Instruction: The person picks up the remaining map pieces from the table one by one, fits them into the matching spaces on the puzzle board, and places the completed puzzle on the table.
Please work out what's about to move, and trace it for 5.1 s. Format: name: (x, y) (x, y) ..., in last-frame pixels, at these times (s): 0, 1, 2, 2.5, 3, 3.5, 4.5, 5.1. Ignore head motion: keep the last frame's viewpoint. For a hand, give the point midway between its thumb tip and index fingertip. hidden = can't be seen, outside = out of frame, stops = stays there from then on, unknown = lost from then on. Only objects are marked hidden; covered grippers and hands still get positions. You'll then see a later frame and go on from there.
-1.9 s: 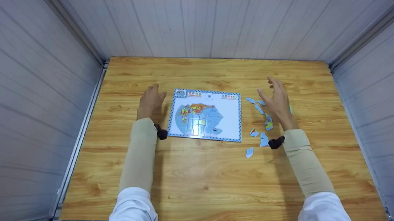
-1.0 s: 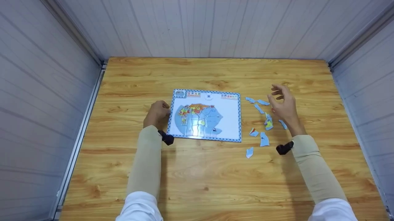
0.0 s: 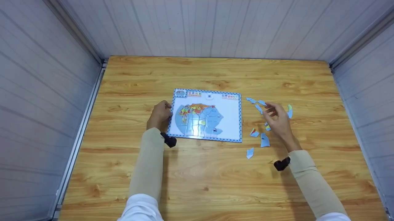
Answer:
right hand: (263, 107) (267, 118) (269, 127) (268, 130) (265, 133) (265, 133) (265, 132) (266, 128)

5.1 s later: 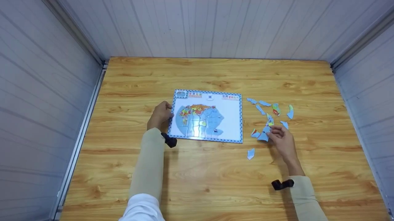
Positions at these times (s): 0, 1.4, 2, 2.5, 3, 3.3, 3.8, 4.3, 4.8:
large blue ocean puzzle piece: (264, 134) (254, 128) (244, 126) (239, 125) (233, 125) (232, 124) (228, 124) (225, 125) (223, 125)
right hand: (267, 129) (256, 122) (247, 120) (242, 119) (237, 119) (234, 118) (231, 118) (228, 119) (226, 120)

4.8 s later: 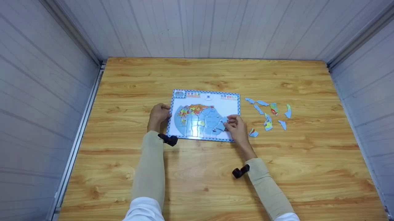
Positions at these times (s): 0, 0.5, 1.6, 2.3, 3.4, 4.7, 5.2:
right hand: (224, 119) (223, 119) (224, 120) (223, 120) (222, 120) (233, 120) (238, 122)

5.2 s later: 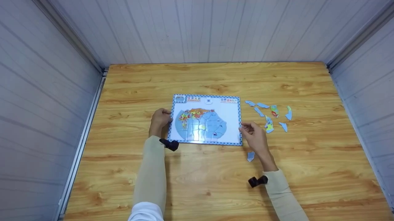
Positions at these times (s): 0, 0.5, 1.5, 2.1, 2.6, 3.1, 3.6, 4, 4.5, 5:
right hand: (238, 125) (245, 127) (255, 140) (255, 147) (253, 148) (252, 148) (250, 147) (247, 148) (248, 149) (249, 146)

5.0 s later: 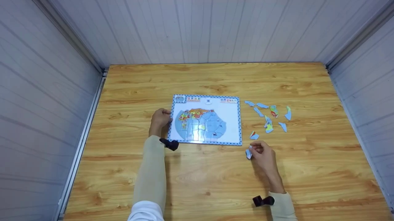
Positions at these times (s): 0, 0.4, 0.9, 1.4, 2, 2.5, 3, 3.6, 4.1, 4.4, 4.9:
small pointed blue puzzle piece: (249, 153) (247, 150) (244, 145) (238, 142) (232, 138) (227, 137) (225, 137) (223, 138) stops
right hand: (249, 145) (248, 143) (245, 138) (240, 135) (233, 133) (230, 132) (228, 132) (227, 134) (225, 135) stops

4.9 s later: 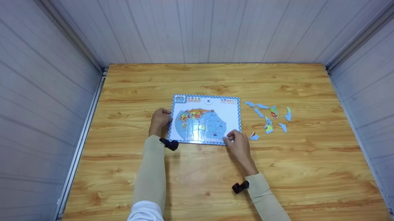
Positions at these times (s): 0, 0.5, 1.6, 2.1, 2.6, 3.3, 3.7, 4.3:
right hand: (224, 136) (223, 137) (222, 137) (222, 137) (228, 133) (242, 130) (247, 130) (251, 132)

